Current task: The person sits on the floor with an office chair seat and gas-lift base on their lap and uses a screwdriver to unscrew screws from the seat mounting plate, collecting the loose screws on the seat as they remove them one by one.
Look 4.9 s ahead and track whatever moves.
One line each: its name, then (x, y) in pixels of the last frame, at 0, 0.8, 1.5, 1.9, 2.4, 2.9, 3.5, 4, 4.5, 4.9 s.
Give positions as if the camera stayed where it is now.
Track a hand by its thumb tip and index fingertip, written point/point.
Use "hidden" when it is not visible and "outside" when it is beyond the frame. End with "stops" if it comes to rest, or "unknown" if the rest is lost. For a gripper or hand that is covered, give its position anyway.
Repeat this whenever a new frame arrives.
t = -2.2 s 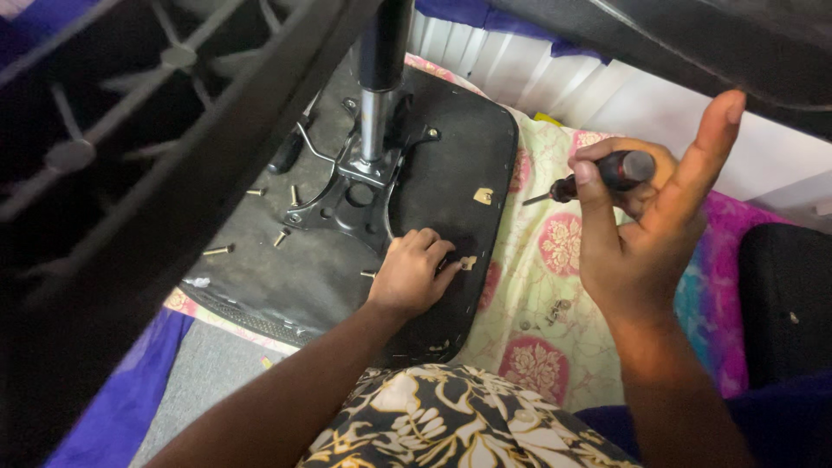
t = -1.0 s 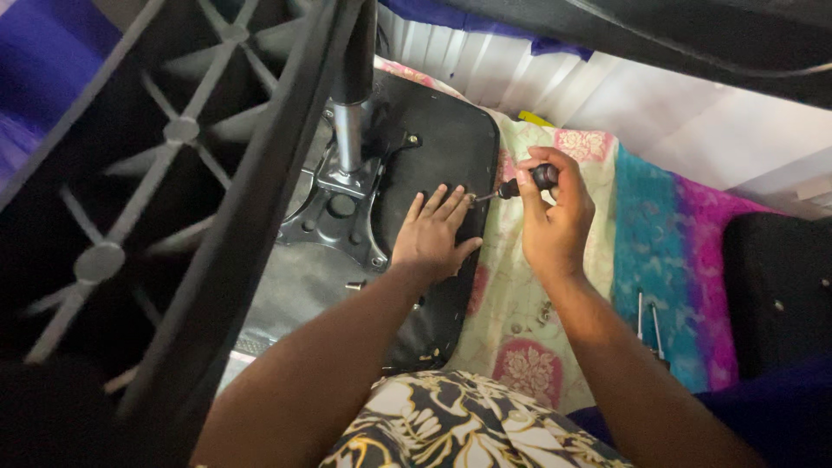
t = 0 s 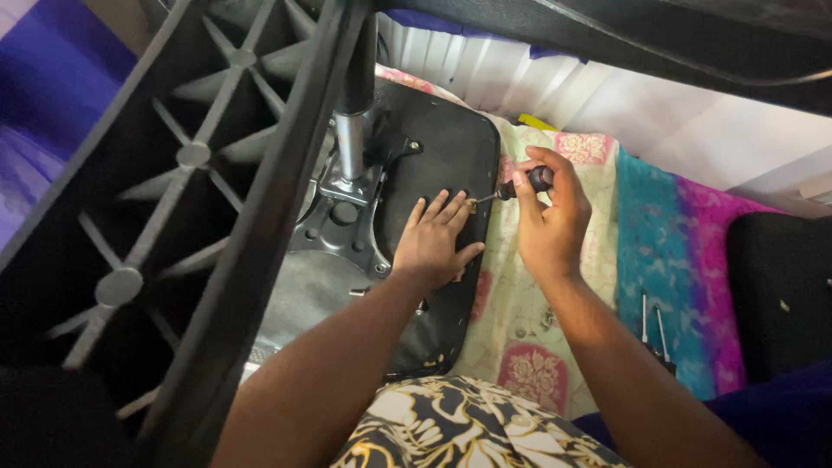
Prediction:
red and black screwdriver: (515, 187) (514, 189) (507, 186) (507, 182) (513, 170) (510, 160) stops
right hand: (519, 175)/(530, 150) (515, 193)/(545, 192) (510, 196)/(534, 178) (523, 180)/(510, 170) (506, 155)/(532, 131) (511, 160)/(521, 105) (516, 138)/(523, 119) (535, 134)/(537, 112) (529, 135)/(537, 111) (523, 137)/(532, 119)

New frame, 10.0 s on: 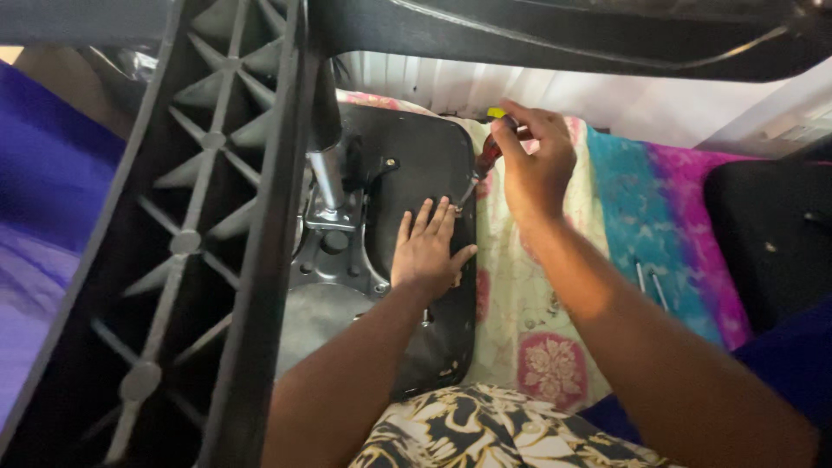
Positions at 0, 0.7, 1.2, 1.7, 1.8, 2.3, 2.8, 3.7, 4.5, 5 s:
right hand: (500, 130)/(503, 111) (521, 124)/(512, 107) (519, 120)/(508, 98) (524, 124)/(512, 105) (514, 123)/(508, 107) (507, 127)/(503, 105) (504, 121)/(500, 108) (503, 121)/(499, 107) (513, 122)/(503, 100) (509, 127)/(504, 103)

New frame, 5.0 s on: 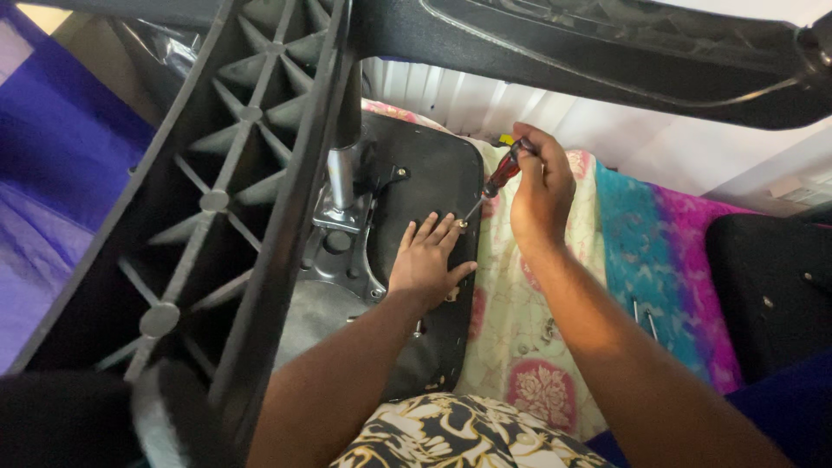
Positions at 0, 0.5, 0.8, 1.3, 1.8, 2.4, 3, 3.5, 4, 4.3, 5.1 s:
right hand: (521, 150)/(517, 126) (504, 152)/(508, 136) (518, 149)/(515, 128) (514, 149)/(513, 132) (499, 150)/(505, 132) (515, 150)/(527, 119) (525, 147)/(516, 124) (520, 149)/(519, 125) (506, 148)/(508, 130) (522, 145)/(519, 121) (508, 144)/(515, 127)

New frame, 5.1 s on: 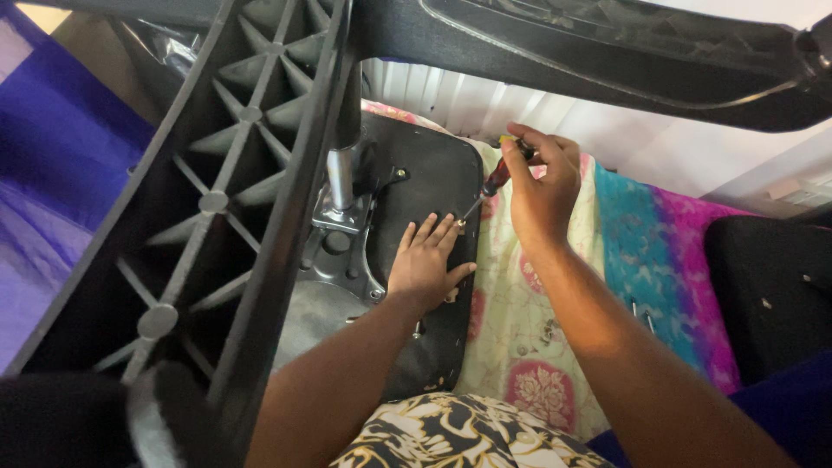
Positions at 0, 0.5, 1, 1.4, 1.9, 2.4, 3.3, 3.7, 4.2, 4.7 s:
red and black screwdriver: (497, 178) (489, 174) (504, 177) (519, 199) (492, 217) (474, 227) (507, 305) (506, 316) (475, 229) hidden
black wheeled chair base with gas lift and mounting plate: (345, 109) (345, 109) (345, 109) (345, 109) (345, 109) (345, 109) (345, 109) (345, 109) (299, 104) (294, 139)
small metal screw: (460, 224) (461, 226) (462, 226) (462, 227) (463, 228) (460, 230) (459, 247) (447, 257) (424, 275) (424, 275)
left hand: (474, 268)/(457, 223) (473, 269)/(457, 224) (472, 268)/(457, 225) (473, 268)/(455, 222) (474, 270)/(446, 215) (472, 271)/(448, 217) (460, 253)/(449, 214) (408, 270)/(399, 235) (376, 281)/(367, 249) (345, 286)/(334, 254)
right hand: (507, 147)/(514, 130) (503, 149)/(501, 124) (527, 152)/(523, 124) (550, 165)/(540, 134) (467, 220)/(479, 216) (459, 228)/(466, 222) (460, 246)/(464, 248) (453, 244)/(456, 237) (454, 173)/(457, 163) (421, 176)/(427, 173)

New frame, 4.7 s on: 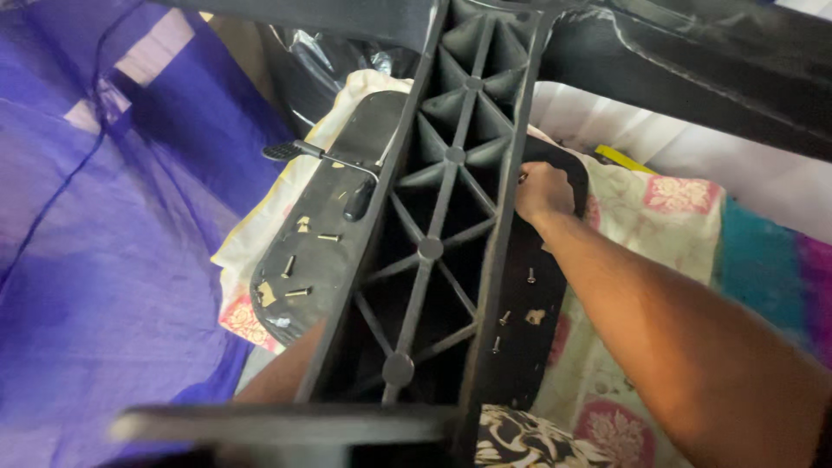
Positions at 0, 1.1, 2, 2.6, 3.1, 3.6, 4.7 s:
red and black screwdriver: hidden hidden (567, 300) (514, 270) (510, 264) hidden hidden
black wheeled chair base with gas lift and mounting plate: (462, 124) (457, 132) (451, 111) (401, 167) (439, 151) (506, 143) (460, 129)
left hand: (426, 271)/(417, 241) (403, 261)/(392, 233) (417, 259)/(403, 232) (425, 246)/(407, 218) (414, 263)/(401, 227) (451, 227)/(423, 188) (450, 143)/(448, 123)
right hand: (506, 176)/(512, 174) (502, 167)/(503, 171) (517, 246)/(528, 238) (490, 284)/(501, 271) (488, 272)/(498, 257) (469, 243)/(478, 240) (477, 248)/(480, 236)

